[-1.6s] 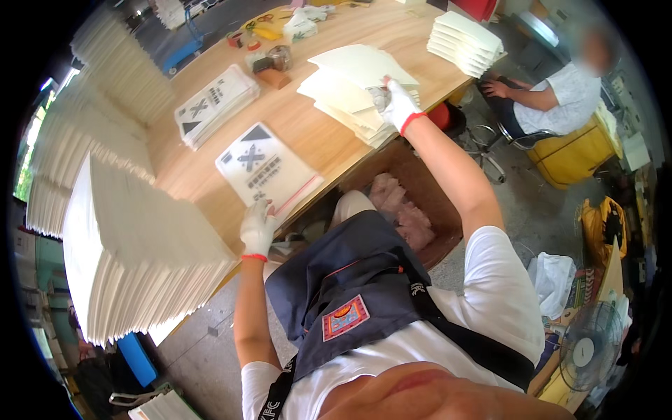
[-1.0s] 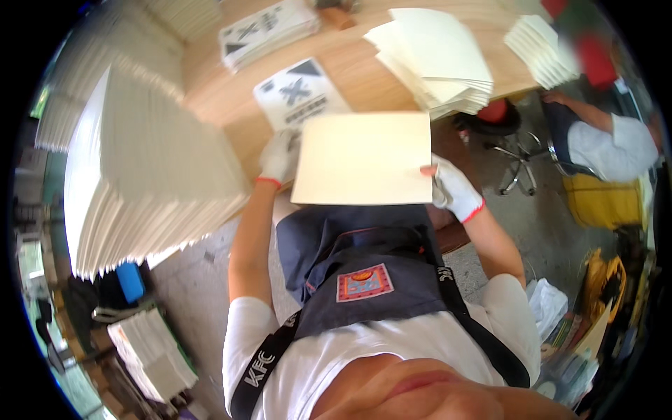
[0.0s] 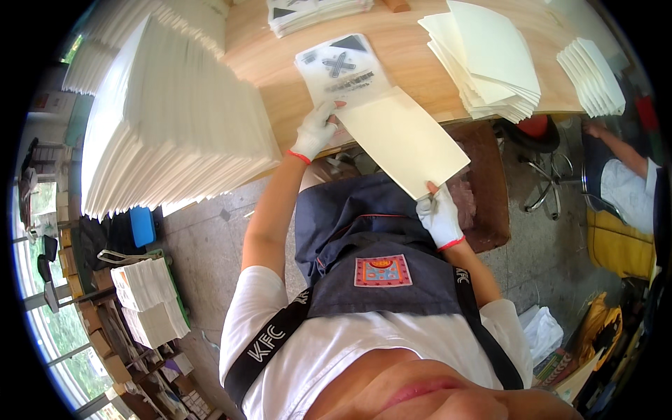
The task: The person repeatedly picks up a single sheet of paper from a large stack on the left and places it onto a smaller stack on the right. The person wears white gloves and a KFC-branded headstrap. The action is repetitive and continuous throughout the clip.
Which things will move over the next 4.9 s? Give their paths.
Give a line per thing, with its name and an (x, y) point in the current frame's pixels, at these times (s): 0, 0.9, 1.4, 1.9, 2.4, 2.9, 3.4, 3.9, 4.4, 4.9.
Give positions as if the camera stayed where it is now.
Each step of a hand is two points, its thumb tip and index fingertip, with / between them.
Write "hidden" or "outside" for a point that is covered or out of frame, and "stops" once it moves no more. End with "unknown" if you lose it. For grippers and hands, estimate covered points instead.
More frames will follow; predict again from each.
cream paper sheets: (404, 142) (370, 104) (362, 99) (365, 109) (357, 112) (355, 103) (76, 132) (101, 114) stops
cream paper sheets: (491, 47) (491, 47) (491, 47) (491, 47) (491, 47) (491, 47) (491, 47) (491, 47) (492, 44) (505, 29)
printed clear plastic bag: (344, 76) (364, 96) (359, 99) (365, 109) (357, 110) (355, 103) (76, 131) (101, 114) stops
left hand: (329, 120)/(340, 110) (381, 162)/(381, 157) (342, 159)/(347, 160) (333, 169)/(333, 166) (334, 160)/(330, 161) (329, 148)/(322, 145) (69, 201)/(69, 187) (231, 217)/(233, 208) (315, 168)/(317, 160) (333, 121)/(336, 112)
right hand: (430, 184)/(429, 175) (389, 147)/(387, 139) (356, 160)/(356, 153) (472, 185)/(472, 181) (405, 147)/(410, 146) (406, 137)/(398, 139) (130, 79)/(147, 84) (463, 73)/(456, 70) (502, 74)/(496, 70) (519, 69)/(514, 61)

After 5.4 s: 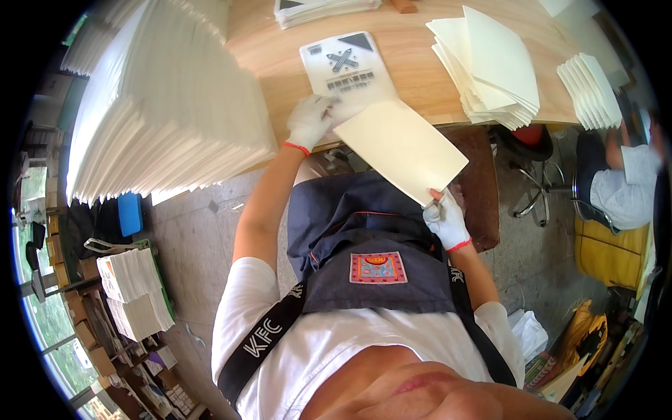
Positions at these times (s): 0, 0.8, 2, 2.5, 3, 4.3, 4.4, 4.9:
cream paper sheets: (401, 149) (383, 147) (343, 106) (341, 105) (337, 116) (102, 78) stops
cream paper sheets: (500, 55) (500, 55) (500, 55) (500, 55) (500, 55) (500, 55) (500, 55) (503, 74)
printed clear plastic bag: (349, 78) (339, 89) (345, 106) (342, 107) (337, 116) (102, 78) stops
left hand: (324, 113)/(332, 104) (369, 132)/(382, 124) (324, 169)/(329, 172) (328, 163)/(323, 166) (311, 150)/(312, 156) (251, 206)/(251, 197) (287, 193)/(291, 186) (351, 128)/(348, 109)
right hand: (432, 192)/(428, 183) (406, 193)/(402, 189) (433, 139)/(429, 140) (402, 157)/(394, 139) (398, 134)/(394, 149) (472, 71)/(479, 66) (480, 77)/(486, 71) (494, 126)/(499, 114)

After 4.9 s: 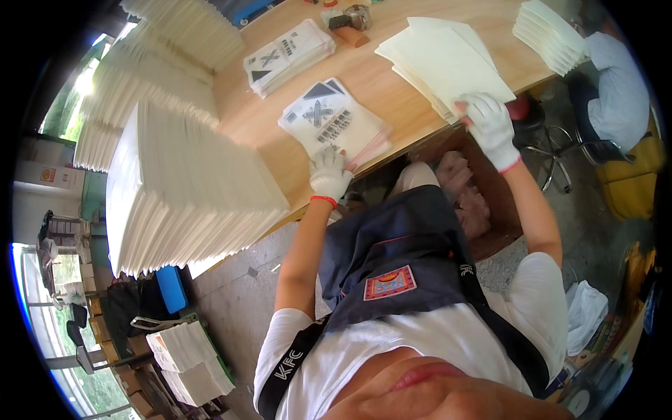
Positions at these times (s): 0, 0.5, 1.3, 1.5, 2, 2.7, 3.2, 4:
cream paper sheets: (458, 65) (464, 67) (392, 164) (386, 167) (379, 178) (348, 144) (350, 149) (341, 162)
printed clear plastic bag: (332, 126) (328, 126) (324, 126) (323, 129) (332, 134) (344, 144) (349, 150) (340, 162)
left hand: (349, 168)/(341, 152) (326, 162)/(328, 152) (321, 162)/(327, 152) (324, 168)/(322, 155) (376, 183)/(378, 174) (346, 203)/(353, 202) (337, 214)/(334, 213) (326, 204)/(326, 209)
right hand: (467, 118)/(467, 104) (494, 102)/(490, 96) (432, 178)/(430, 173) (422, 186)/(419, 181) (412, 198)/(409, 193) (357, 202)/(356, 195) (484, 192)/(485, 184) (397, 165)/(398, 176)

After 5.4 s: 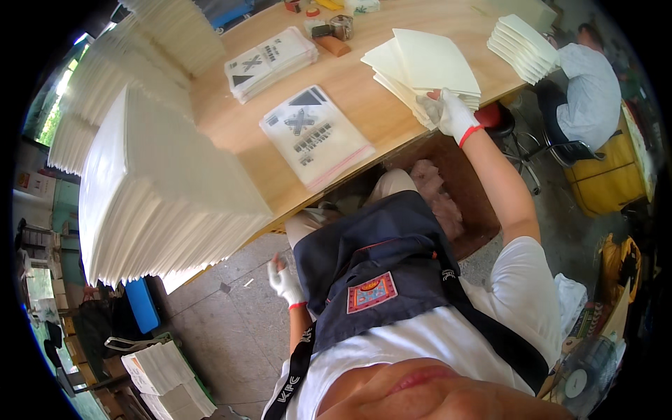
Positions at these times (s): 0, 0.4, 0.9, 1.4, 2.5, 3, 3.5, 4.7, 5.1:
cream paper sheets: (436, 61) (435, 60) (439, 82) (390, 156) (366, 175) (366, 174) (357, 188) (321, 154) (321, 153)
printed clear plastic bag: (313, 139) (313, 139) (310, 138) (303, 133) (299, 136) (297, 139) (299, 154) (322, 156) (322, 155)
left hand: (279, 262)/(276, 255) (314, 201)/(315, 192) (311, 177)/(310, 164) (306, 178)/(308, 166) (297, 183)/(296, 166) (303, 184)/(301, 169) (352, 183)/(342, 175) (328, 214)/(331, 213) (322, 217)/(326, 215)
right hand: (438, 88)/(426, 91) (434, 81)/(426, 82) (452, 117)/(441, 124) (443, 159)/(434, 151) (405, 189)/(398, 187) (402, 194)/(397, 190) (398, 210)/(391, 209) (354, 200)/(347, 201) (347, 212)/(345, 209)

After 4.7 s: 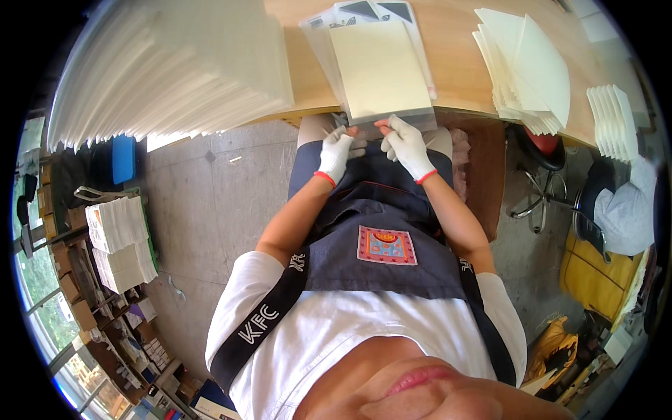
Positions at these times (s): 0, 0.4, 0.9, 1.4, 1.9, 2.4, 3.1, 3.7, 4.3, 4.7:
cream paper sheets: (542, 65) (542, 65) (542, 65) (542, 65) (542, 65) (542, 65) (542, 65) (542, 65) (554, 97) (508, 94)
printed clear plastic bag: hidden hidden hidden hidden hidden hidden (365, 56) (365, 56) (367, 51) (360, 42)
left hand: (352, 131)/(355, 131) (344, 131)/(349, 130) (340, 133)/(347, 133) (335, 135)/(335, 132) (338, 122)/(331, 126) (353, 99)/(346, 103) (48, 113)/(54, 103) (246, 166)/(244, 154) (362, 101)/(358, 76) (355, 82)/(361, 70)
right hand: (388, 132)/(379, 128) (373, 140)/(374, 135) (359, 137)/(358, 129) (474, 178)/(476, 177) (409, 121)/(416, 121) (420, 113)/(412, 118) outside (550, 108)/(537, 104) (555, 135)/(553, 130) (539, 138)/(538, 124)

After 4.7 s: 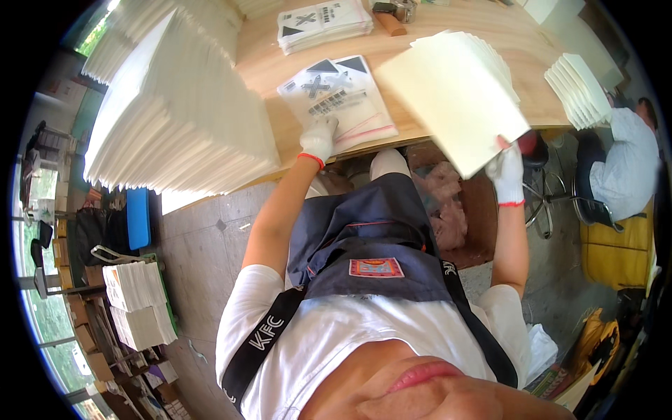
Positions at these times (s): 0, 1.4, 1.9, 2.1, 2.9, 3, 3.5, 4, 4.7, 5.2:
cream paper sheets: (454, 107) (377, 142) (376, 157) (369, 166) (361, 133) (353, 122) (348, 121) (348, 129) (343, 134) (279, 77)
printed clear plastic bag: (326, 103) (319, 100) (331, 113) (332, 119) (355, 125) (352, 120) (347, 121) (347, 130) (342, 134) (275, 78)
left hand: (331, 138)/(334, 127) (317, 144)/(323, 127) (366, 158)/(367, 146) (363, 166)/(365, 155) (367, 187)/(371, 183) (367, 185)/(372, 179) (336, 180)/(341, 182) (321, 190)/(321, 186) (318, 171)/(315, 179) (243, 142)/(229, 142)
right hand: (497, 136)/(493, 124) (416, 167)/(413, 162) (418, 182)/(412, 176) (409, 194)/(404, 188) (395, 177)/(385, 173) (392, 161)/(378, 154) (348, 181)/(349, 174) (464, 209)/(467, 208) (396, 153)/(402, 157) (361, 111)/(353, 124)

